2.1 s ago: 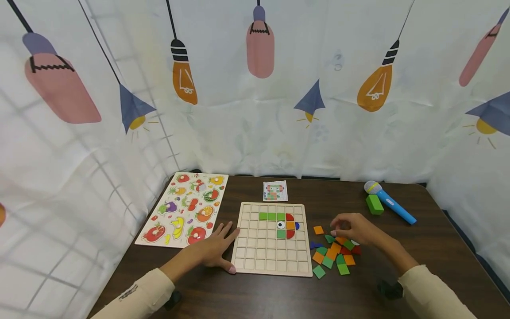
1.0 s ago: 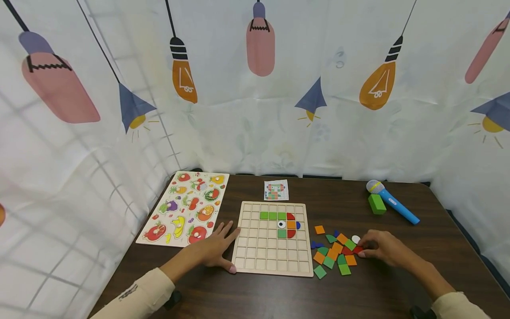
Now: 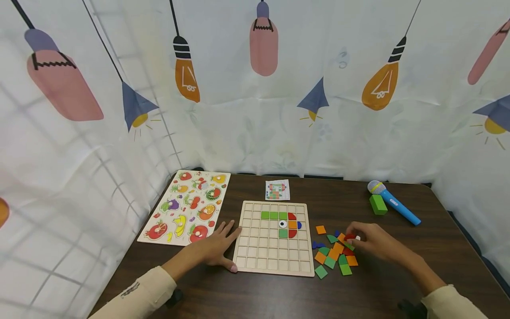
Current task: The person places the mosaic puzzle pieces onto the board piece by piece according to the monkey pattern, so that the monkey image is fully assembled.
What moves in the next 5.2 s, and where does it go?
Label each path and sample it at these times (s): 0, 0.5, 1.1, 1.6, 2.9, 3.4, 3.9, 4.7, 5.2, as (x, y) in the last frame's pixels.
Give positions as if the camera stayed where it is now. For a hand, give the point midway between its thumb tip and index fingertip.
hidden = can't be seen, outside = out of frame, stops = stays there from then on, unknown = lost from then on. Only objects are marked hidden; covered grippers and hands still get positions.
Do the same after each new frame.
red quarter-circle tile: (350, 237) (302, 222) (261, 216) (256, 214) stops
right hand: (341, 242) (291, 227) (250, 220) (246, 218) (255, 210) (284, 208) (310, 227) (312, 234) (312, 233)

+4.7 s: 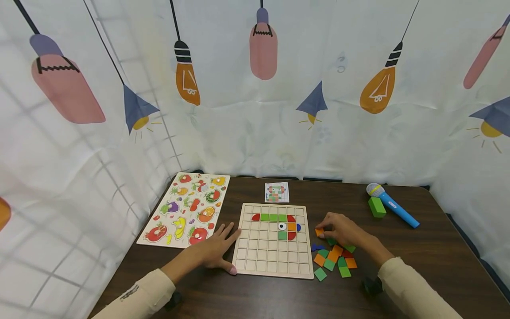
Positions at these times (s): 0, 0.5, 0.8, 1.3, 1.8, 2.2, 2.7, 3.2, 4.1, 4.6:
orange square tile: (320, 232) (320, 233) (319, 233) (319, 231) (307, 230) (296, 232) (279, 232) (264, 223) (254, 225) (255, 225)
right hand: (311, 236) (311, 235) (310, 236) (307, 234) (294, 235) (284, 238) (269, 235) (256, 227) (246, 229) (257, 221)

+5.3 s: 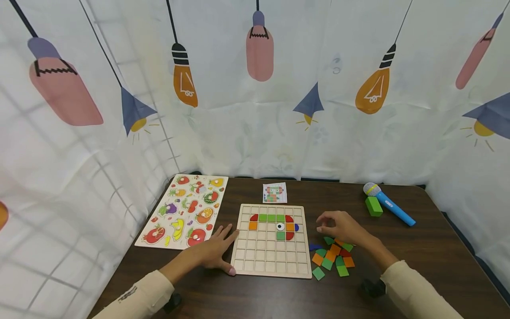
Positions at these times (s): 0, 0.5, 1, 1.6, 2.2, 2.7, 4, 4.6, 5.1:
blue semicircle tile: (334, 234) (334, 234) (332, 235) (330, 235) (327, 234) (314, 223) (247, 220) stops
right hand: (311, 228) (328, 236) (326, 238) (323, 239) (321, 239) (306, 228) (237, 225) stops

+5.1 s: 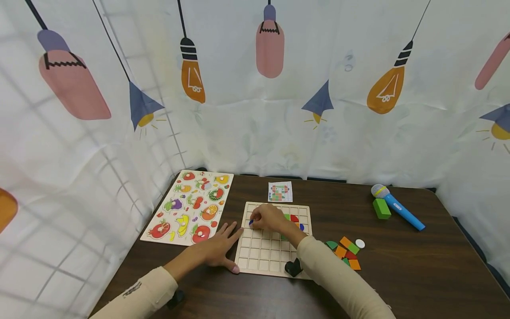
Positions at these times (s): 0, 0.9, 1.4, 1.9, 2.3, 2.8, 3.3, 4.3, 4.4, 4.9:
red quarter-circle tile: (351, 256) (351, 256) (351, 256) (351, 256) (351, 255) (349, 251) (349, 250) (338, 241) (332, 240) (304, 237)
right hand: (242, 226) (286, 219) (328, 242) (344, 257) (344, 258) (343, 254) (341, 253) (325, 248) (319, 247) (294, 244)

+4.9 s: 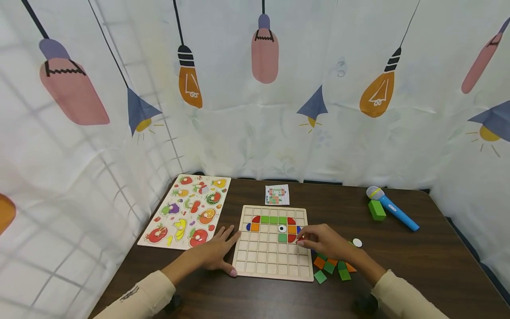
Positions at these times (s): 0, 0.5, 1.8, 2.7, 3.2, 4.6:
red quarter-circle tile: (300, 238) (287, 241) (254, 235) stops
right hand: (290, 246) (277, 248) (247, 241) (248, 240) (256, 235) (340, 249)

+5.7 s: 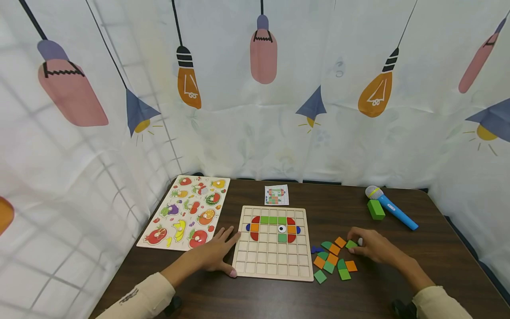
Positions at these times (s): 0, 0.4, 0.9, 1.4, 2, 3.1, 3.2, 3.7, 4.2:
light green square tile: (351, 245) (347, 239) (318, 237) (279, 232) (262, 234) stops
right hand: (342, 250) (336, 241) (309, 242) (269, 235) (254, 239) (286, 237) (300, 237) (350, 242) (355, 245)

